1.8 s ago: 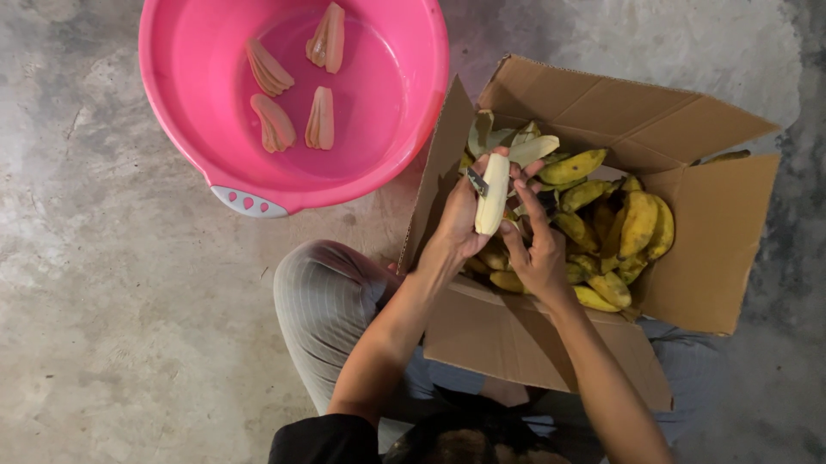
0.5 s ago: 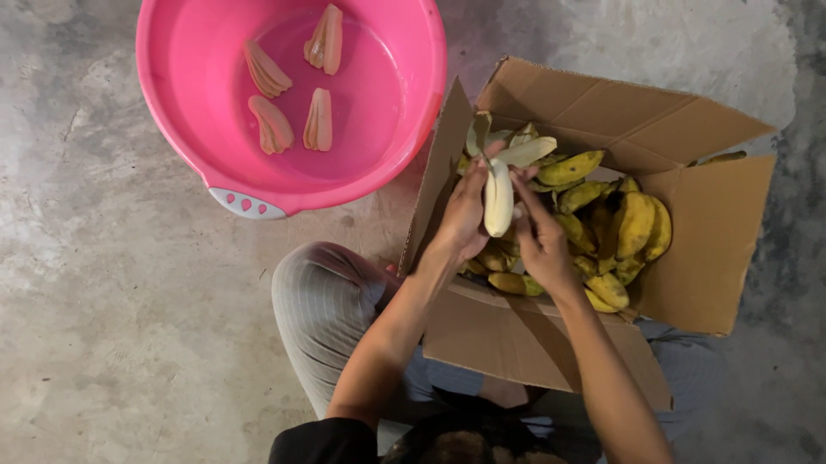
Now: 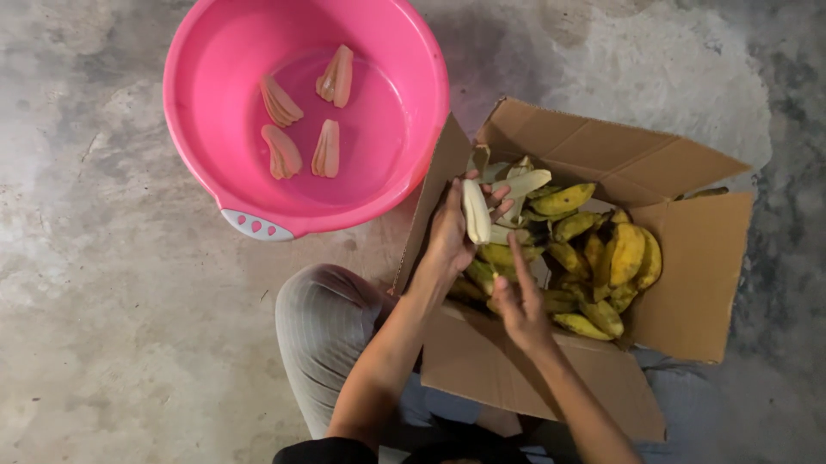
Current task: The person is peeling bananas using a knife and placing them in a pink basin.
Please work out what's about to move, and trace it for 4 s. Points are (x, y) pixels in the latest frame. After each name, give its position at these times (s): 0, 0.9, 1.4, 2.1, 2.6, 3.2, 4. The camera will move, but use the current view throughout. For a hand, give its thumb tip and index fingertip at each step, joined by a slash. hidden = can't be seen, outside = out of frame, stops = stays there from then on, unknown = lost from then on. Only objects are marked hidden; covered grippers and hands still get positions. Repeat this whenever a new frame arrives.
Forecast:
peeled sliced banana: (476, 211) (489, 219) (493, 225) (496, 229) (498, 229) (514, 228) (577, 222)
small green-handled knife: (493, 269) (482, 243) (483, 236) (491, 228) (502, 227) (529, 227) hidden
left hand: (454, 180)/(479, 172) (468, 187)/(490, 184) (472, 192)/(494, 188) (481, 195)/(503, 192) (484, 201)/(503, 191) (506, 212)/(527, 202) (577, 217)/(583, 180)
right hand: (500, 278)/(514, 235) (493, 265)/(506, 226) (496, 257)/(506, 219) (508, 251)/(512, 213) (513, 242)/(514, 208) (535, 243)/(550, 205) (608, 272)/(625, 232)

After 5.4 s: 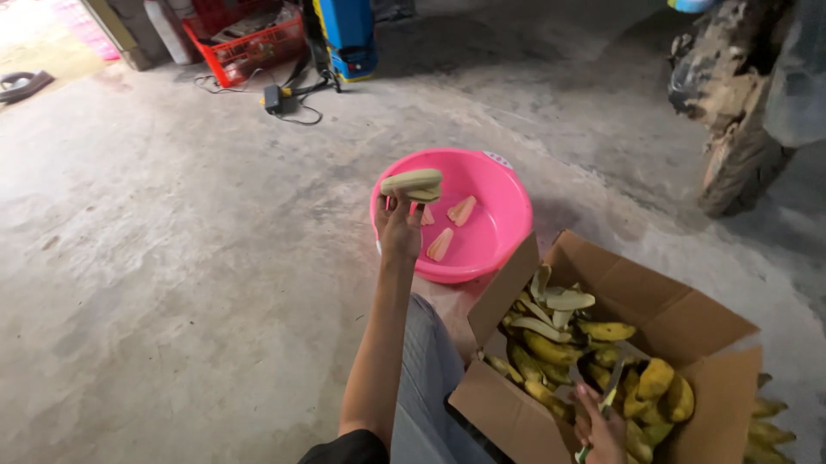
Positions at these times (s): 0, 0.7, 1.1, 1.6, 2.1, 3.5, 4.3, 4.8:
peeled sliced banana: (412, 184) (394, 186) (397, 173) (388, 171) (363, 173) (395, 202) (446, 234) (472, 251)
small green-handled knife: (607, 400) (604, 393) (597, 393) (597, 396) (601, 402) (604, 403) (592, 394) (616, 355)
left hand: (397, 189)/(394, 178) (384, 192)/(388, 185) (401, 188)/(382, 173) (391, 184)/(359, 171) (366, 182)/(350, 175) (393, 203)/(381, 193) (476, 215)/(476, 188) (558, 375)/(566, 356)
right hand: (582, 387)/(578, 390) (576, 389)/(572, 381) (575, 384)/(569, 385) (573, 382)/(568, 382) (579, 386)/(571, 388) (579, 392)/(572, 394) (565, 394)/(575, 389) (599, 362)/(615, 358)

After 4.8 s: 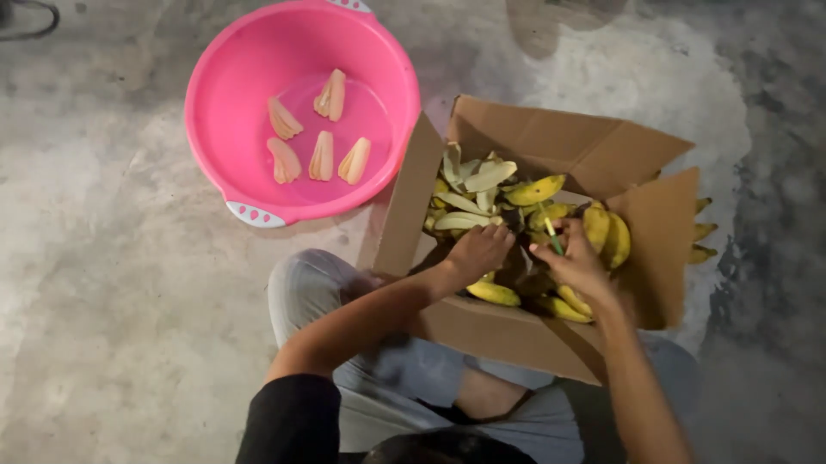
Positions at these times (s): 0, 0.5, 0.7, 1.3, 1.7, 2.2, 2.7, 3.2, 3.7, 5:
small green-handled knife: (550, 229) (541, 263) (541, 258) (533, 265) (527, 258) (533, 250) (570, 246) (504, 250) (532, 224) (495, 255)
yellow banana with peel: hidden hidden (502, 241) (494, 245) (499, 252) (510, 253) (487, 218) (474, 222) (453, 243) (472, 225)
left hand: (497, 261)/(501, 239) (488, 244)/(491, 230) (493, 252)/(488, 239) (496, 261)/(487, 235) (496, 264)/(490, 244) (510, 265)/(504, 240) (505, 231)/(491, 204) (490, 243)/(504, 219) (475, 254)/(462, 230) (435, 216)/(454, 199)
right hand: (534, 245)/(549, 231) (539, 275)/(555, 273) (542, 274)/(552, 271) (537, 277)/(554, 290) (528, 273)/(540, 293) (531, 261)/(543, 279) (572, 256)/(566, 276) (521, 262)/(529, 211) (543, 229)/(529, 249) (500, 273)/(515, 232)

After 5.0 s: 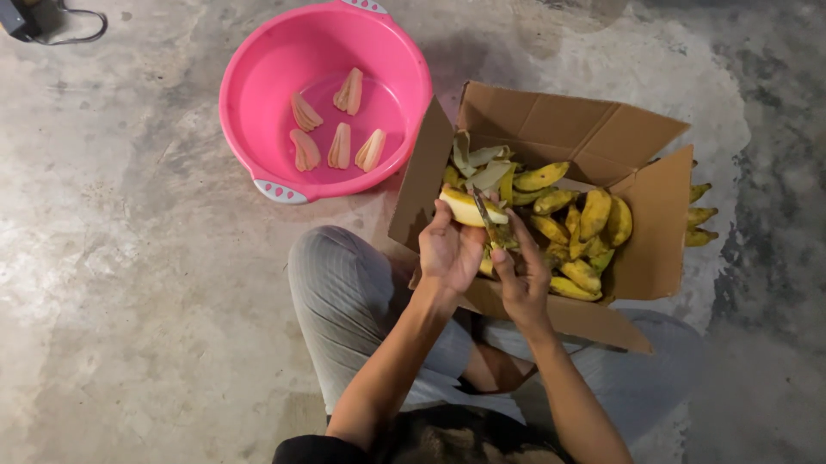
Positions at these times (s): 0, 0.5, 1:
left hand: (436, 199)/(454, 183) (444, 194)/(467, 187) (437, 206)/(454, 201)
right hand: (497, 248)/(510, 211) (510, 257)/(508, 230) (504, 254)/(504, 229)

